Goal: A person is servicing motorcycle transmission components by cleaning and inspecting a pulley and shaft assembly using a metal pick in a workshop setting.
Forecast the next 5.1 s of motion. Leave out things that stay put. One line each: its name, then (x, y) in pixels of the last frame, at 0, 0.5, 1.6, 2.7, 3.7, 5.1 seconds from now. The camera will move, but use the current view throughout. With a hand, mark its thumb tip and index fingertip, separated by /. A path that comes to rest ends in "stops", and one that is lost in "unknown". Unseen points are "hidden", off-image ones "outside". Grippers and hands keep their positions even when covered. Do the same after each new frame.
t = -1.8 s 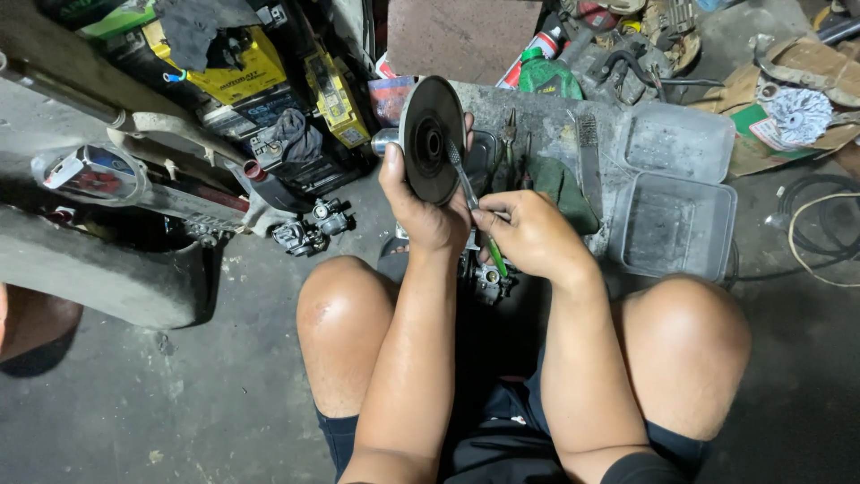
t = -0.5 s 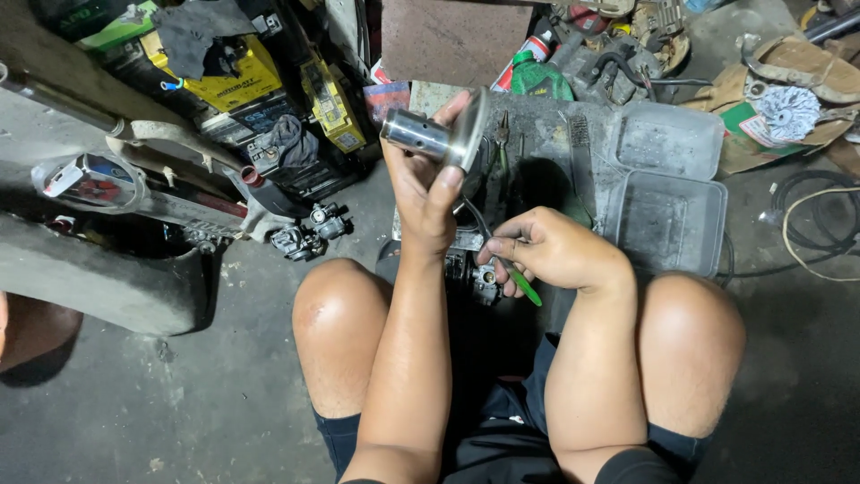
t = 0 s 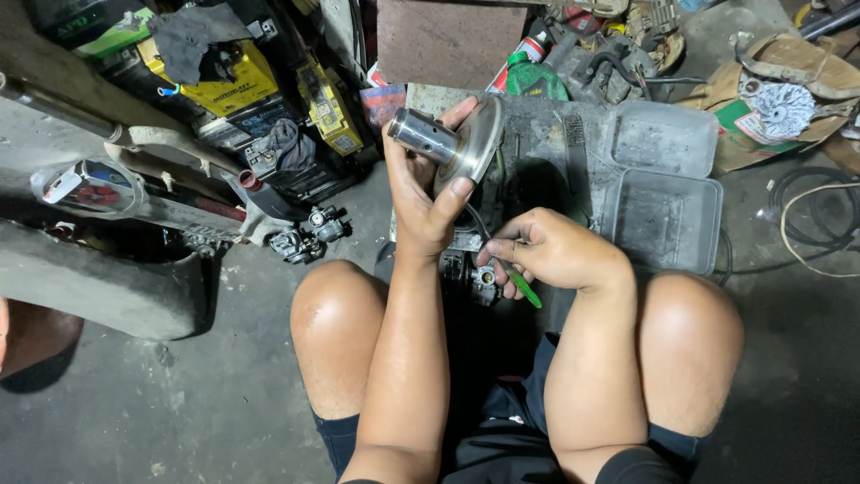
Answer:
metal pulley disc with shaft: (454, 145) (447, 143) (422, 143) (443, 145) (434, 145) (455, 150)
small brush with green handle: (497, 253) (493, 253) (492, 215) (501, 174) (497, 204) (496, 164)
left hand: (469, 186)/(425, 116) (454, 183)/(417, 117) (409, 169)/(395, 131) (411, 151)/(419, 113) (402, 148)/(413, 117) (404, 144)/(459, 115)
right hand: (489, 245)/(495, 268) (486, 245)/(492, 268) (487, 213)/(489, 231) (496, 181)/(495, 192) (496, 203)/(495, 235) (497, 171)/(493, 190)

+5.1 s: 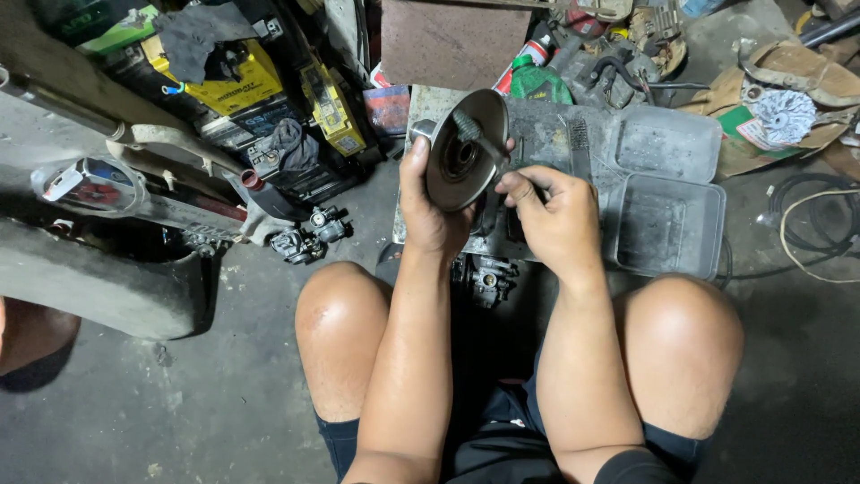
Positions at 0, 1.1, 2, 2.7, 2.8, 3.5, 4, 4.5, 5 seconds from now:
metal pulley disc with shaft: (462, 149) (419, 145) (431, 144) (461, 152) (458, 149) (441, 144) (461, 146) (462, 152) (429, 145)
small brush with green handle: (503, 164) (492, 223) (500, 185) (513, 168) (515, 167) (479, 201) (515, 168) (508, 178) (493, 199)
left hand: (411, 142)/(466, 114) (371, 158)/(412, 107) (374, 154)/(416, 106) (411, 144)/(455, 116) (408, 145)/(450, 117) (398, 149)/(439, 115) (434, 151)/(439, 124) (420, 144)/(460, 119) (372, 148)/(418, 109)
right hand: (503, 171)/(499, 190) (505, 231)/(511, 262) (511, 187)/(502, 201) (515, 172)/(509, 192) (522, 171)/(513, 193) (485, 208)/(487, 230) (517, 175)/(510, 185) (508, 175)/(500, 194) (504, 205)/(498, 220)

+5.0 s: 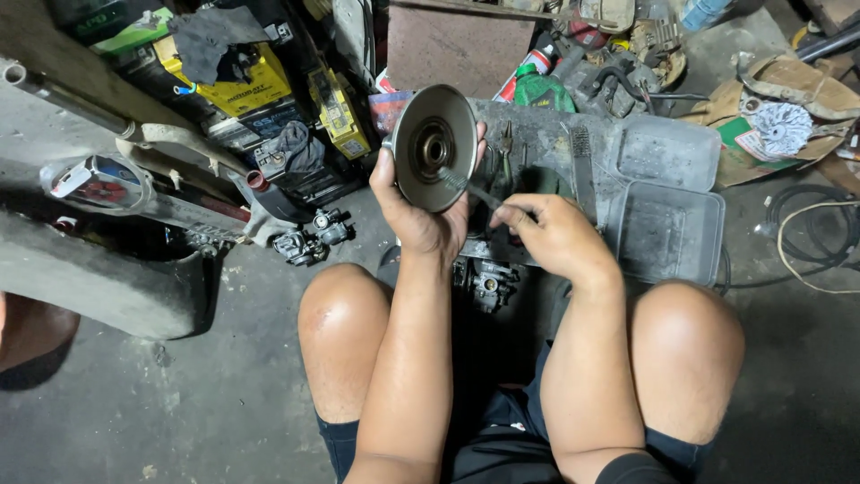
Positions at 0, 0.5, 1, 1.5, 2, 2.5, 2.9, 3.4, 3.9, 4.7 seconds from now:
metal pulley disc with shaft: (433, 148) (449, 149) (436, 148) (449, 153) (473, 159) (455, 154) (432, 146) (426, 144) (444, 150) (458, 158)
small brush with green handle: (494, 203) (487, 185) (499, 200) (509, 181) (502, 183) (509, 180) (498, 214) (491, 227) (478, 221) (514, 169)
left hand: (376, 150)/(423, 113) (410, 153)/(453, 122) (380, 149)/(425, 112) (391, 138)/(440, 115) (423, 135)/(480, 130) (421, 141)/(457, 127) (400, 151)/(413, 125) (382, 148)/(421, 112) (394, 154)/(434, 114) (411, 150)/(453, 127)
right hand: (506, 209)/(500, 224) (493, 193)/(491, 228) (506, 204)/(503, 216) (516, 188)/(505, 207) (506, 184)/(501, 198) (513, 188)/(504, 216) (508, 219)/(506, 252) (503, 233)/(505, 266) (476, 224)/(491, 258) (525, 176)/(520, 186)

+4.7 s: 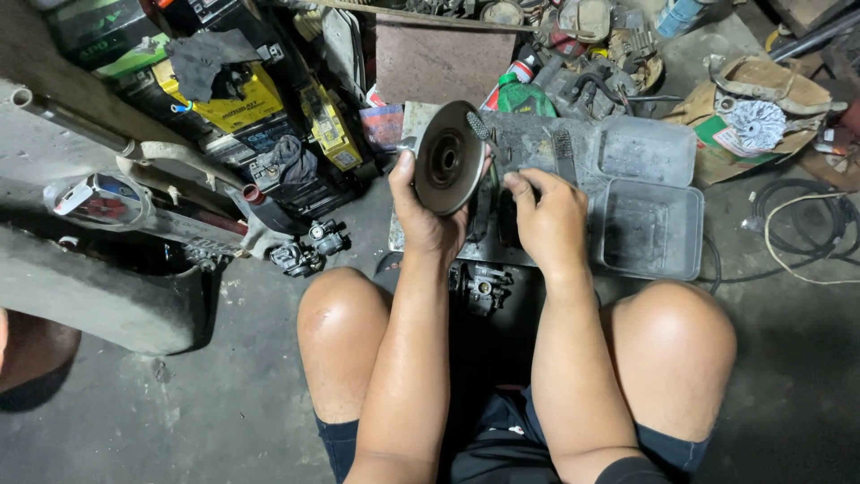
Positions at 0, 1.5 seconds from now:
metal pulley disc with shaft: (446, 157) (430, 149)
small brush with green handle: (503, 167) (470, 224)
left hand: (400, 151)/(440, 128) (383, 157)/(419, 118)
right hand: (513, 172)/(509, 183) (471, 225)/(496, 259)

